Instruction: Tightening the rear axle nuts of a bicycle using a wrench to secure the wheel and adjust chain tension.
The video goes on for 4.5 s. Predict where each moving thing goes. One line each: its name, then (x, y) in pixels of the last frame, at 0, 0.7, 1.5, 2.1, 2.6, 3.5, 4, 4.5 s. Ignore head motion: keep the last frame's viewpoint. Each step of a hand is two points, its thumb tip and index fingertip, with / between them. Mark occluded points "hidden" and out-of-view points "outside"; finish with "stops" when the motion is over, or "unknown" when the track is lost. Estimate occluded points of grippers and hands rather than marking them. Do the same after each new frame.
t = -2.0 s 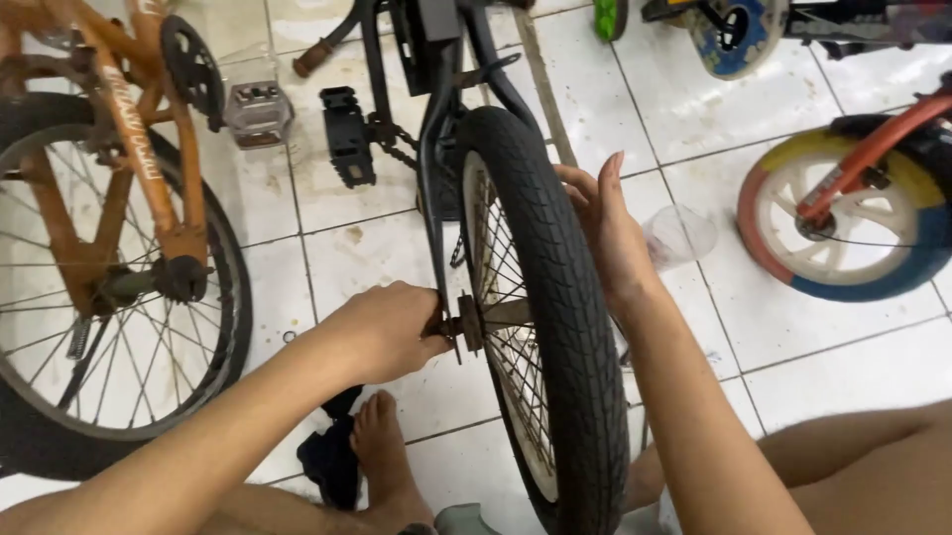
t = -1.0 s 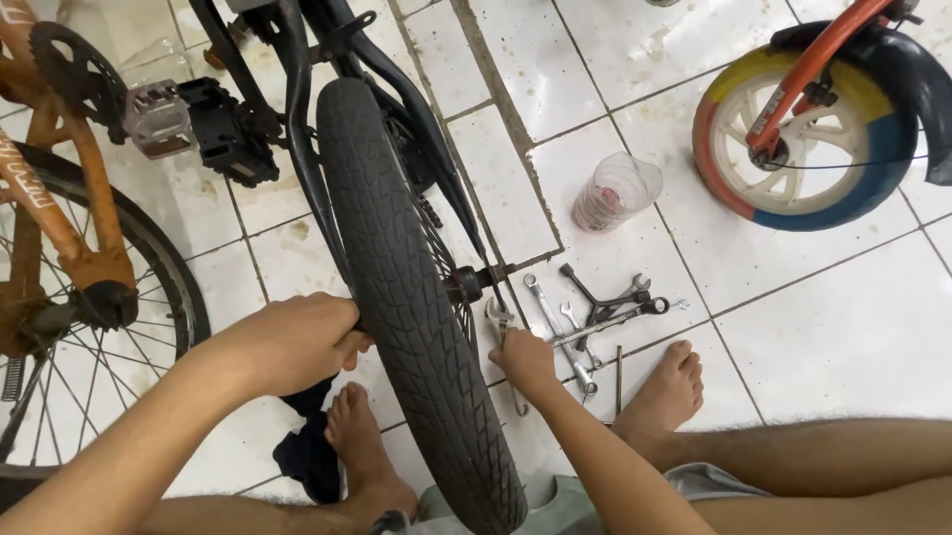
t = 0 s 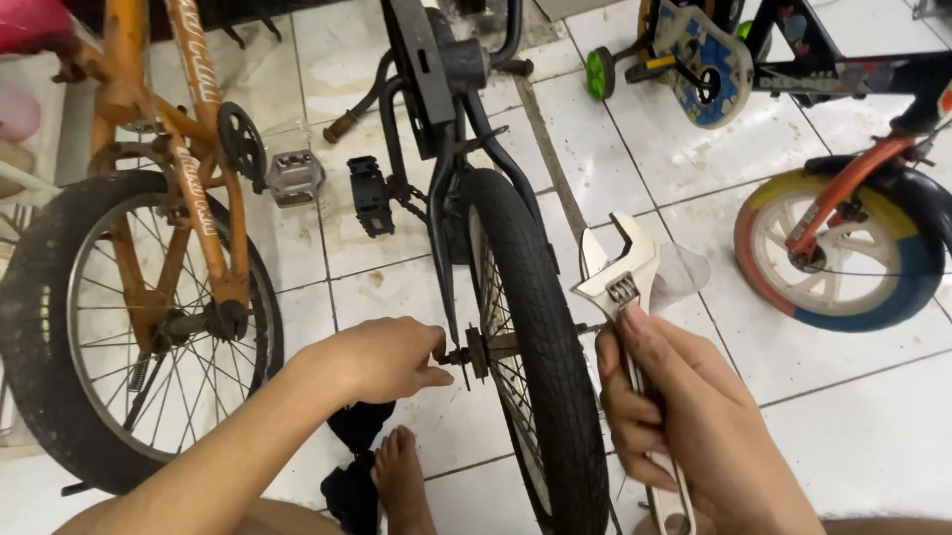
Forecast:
silver adjustable wrench: (643, 364) (393, 455) (419, 442) (433, 420) (443, 401) stops
left hand: (441, 380)/(419, 369) (323, 436)/(346, 380) (392, 391)/(390, 381) (400, 386)/(397, 377) (405, 379)/(399, 380) (436, 406)/(394, 385) (437, 401)/(398, 378) (435, 408)/(405, 377)
right hand: (635, 309)/(603, 364) (389, 437)/(374, 501) (415, 408)/(406, 460) (419, 416)/(409, 444) (424, 411)/(422, 406) (430, 399)/(420, 397) (434, 400)/(426, 424) (436, 402)/(425, 414)

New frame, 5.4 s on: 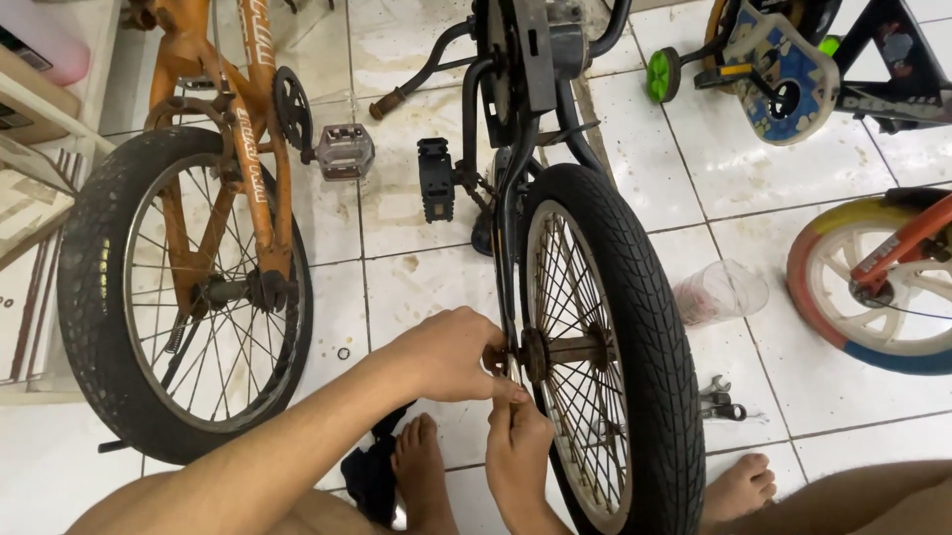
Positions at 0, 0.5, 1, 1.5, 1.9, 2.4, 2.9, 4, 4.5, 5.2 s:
left hand: (516, 400)/(487, 369) (516, 405)/(478, 390) (519, 407)/(478, 384) (517, 404)/(489, 368) (521, 402)/(479, 369) (512, 399)/(493, 372) (512, 400)/(496, 381) (517, 412)/(504, 350) (519, 407)/(504, 408) (512, 403)/(521, 397)
right hand: (500, 398)/(489, 401) (502, 403)/(487, 411) (505, 399)/(488, 415) (496, 399)/(501, 404) (503, 398)/(495, 389) (504, 393)/(494, 389) (502, 391)/(497, 385) (502, 398)/(492, 387) (493, 396)/(495, 389) (471, 426)/(532, 385)

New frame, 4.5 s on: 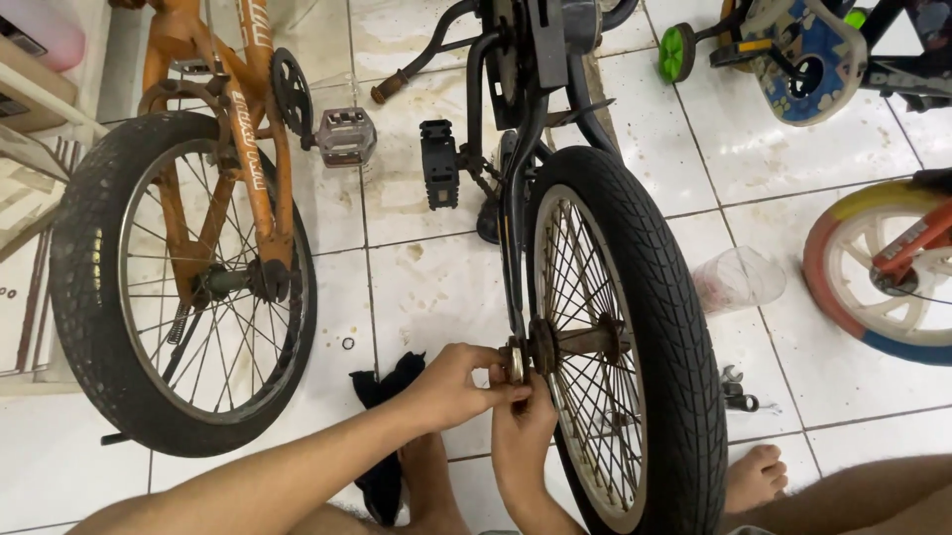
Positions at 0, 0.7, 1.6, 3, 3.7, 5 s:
silver adjustable wrench: (518, 382) (513, 390) (515, 391) (535, 435) (510, 276) (479, 272)
left hand: (521, 394)/(505, 395) (514, 391)/(523, 384) (505, 413)/(499, 355) (510, 356)/(469, 349) (512, 336)/(510, 322) (493, 297)/(495, 264)
right hand: (495, 383)/(497, 375) (472, 413)/(534, 372) (508, 402)/(495, 401) (553, 447)/(505, 445) (519, 354)/(471, 343) (475, 392)/(459, 396)

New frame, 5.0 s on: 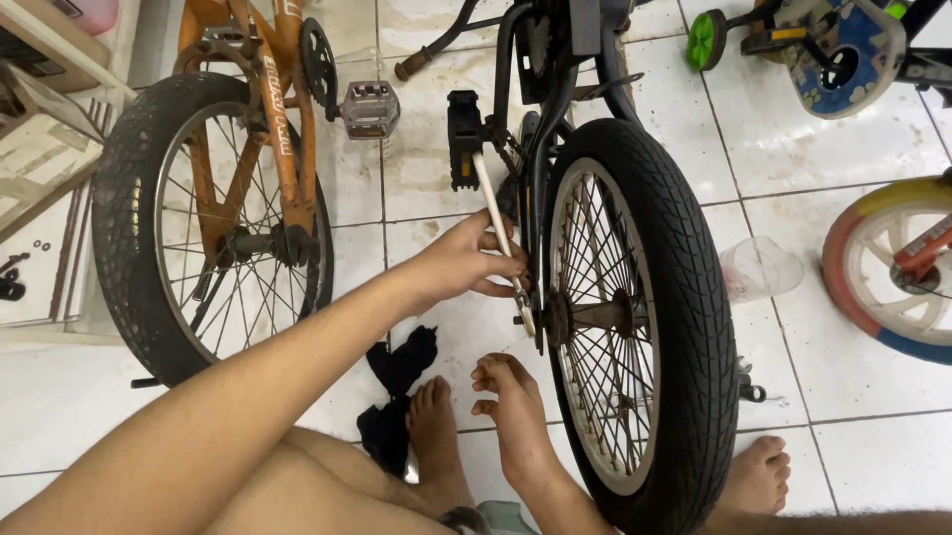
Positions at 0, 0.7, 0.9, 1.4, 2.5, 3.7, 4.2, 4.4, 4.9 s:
silver adjustable wrench: (501, 242) (502, 251) (502, 253) (508, 240) (503, 319) (525, 245) (499, 221) (492, 222) (484, 389)
left hand: (515, 267)/(517, 237) (510, 272)/(520, 245) (511, 269)/(513, 245) (519, 267)/(521, 235) (522, 342)/(533, 325) (540, 288)/(547, 257) (514, 247)/(507, 218) (510, 252)/(502, 220) (491, 380)/(510, 380)
right hand: (492, 362)/(476, 365) (491, 362)/(477, 363) (491, 362)/(475, 358) (490, 360)/(476, 365) (486, 383)/(478, 372) (491, 372)/(480, 362) (488, 369)/(475, 370) (492, 365)/(476, 368) (531, 351)/(479, 344)

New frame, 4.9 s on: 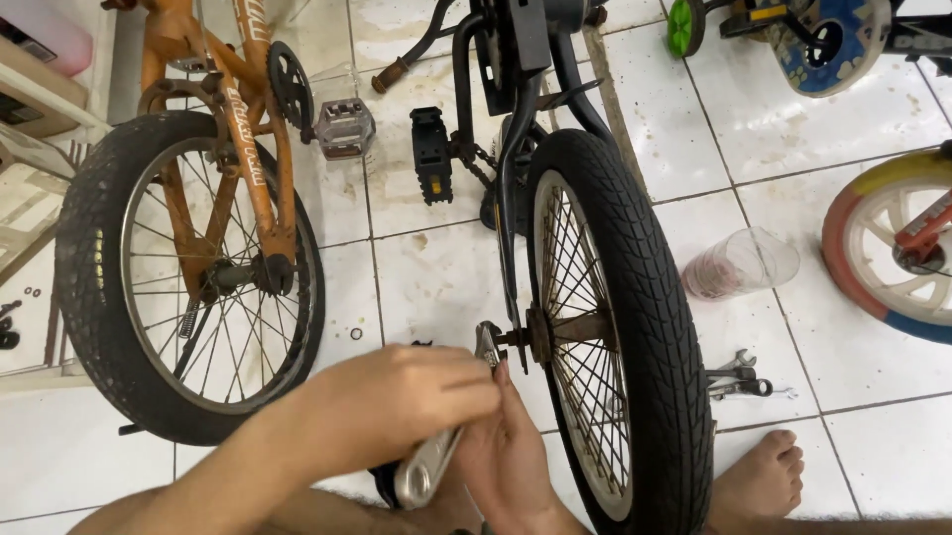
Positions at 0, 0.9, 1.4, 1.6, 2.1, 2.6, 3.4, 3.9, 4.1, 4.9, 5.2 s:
silver adjustable wrench: (451, 416) (467, 429) (468, 432) (468, 434) (475, 434) (477, 433) (478, 433) (484, 430) (486, 430) (489, 421) (492, 421)
left hand: (449, 411)/(466, 411) (450, 373)/(440, 341) (473, 378)/(460, 359) (480, 374)/(463, 356) (488, 370)/(471, 355) (496, 368)/(478, 352) (499, 368)/(478, 352) (505, 364)/(481, 355) (506, 362)/(481, 355) (501, 374)/(473, 340) (508, 358)/(477, 331)
right hand: (504, 369)/(450, 366) (490, 387)/(459, 418) (496, 397)/(462, 417) (498, 397)/(463, 418) (503, 390)/(473, 413) (514, 383)/(480, 412) (512, 379)/(480, 411) (510, 390)/(483, 408) (510, 388)/(483, 403) (511, 374)/(486, 406) (513, 369)/(488, 388)

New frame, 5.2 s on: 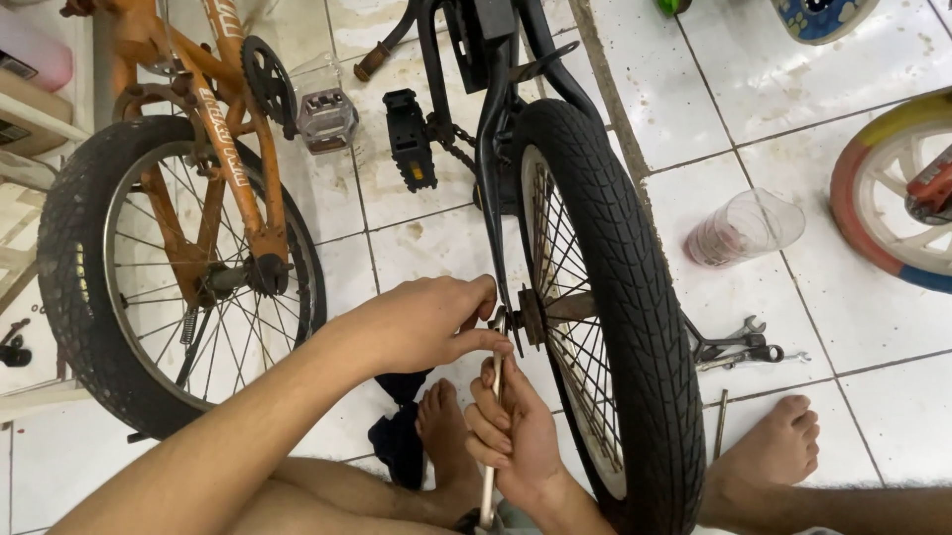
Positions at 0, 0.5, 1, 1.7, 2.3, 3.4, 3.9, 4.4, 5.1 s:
left hand: (503, 347)/(471, 322) (457, 362)/(464, 318) (450, 373)/(477, 303) (442, 382)/(476, 307) (448, 371)/(478, 307) (465, 359)/(472, 322) stops

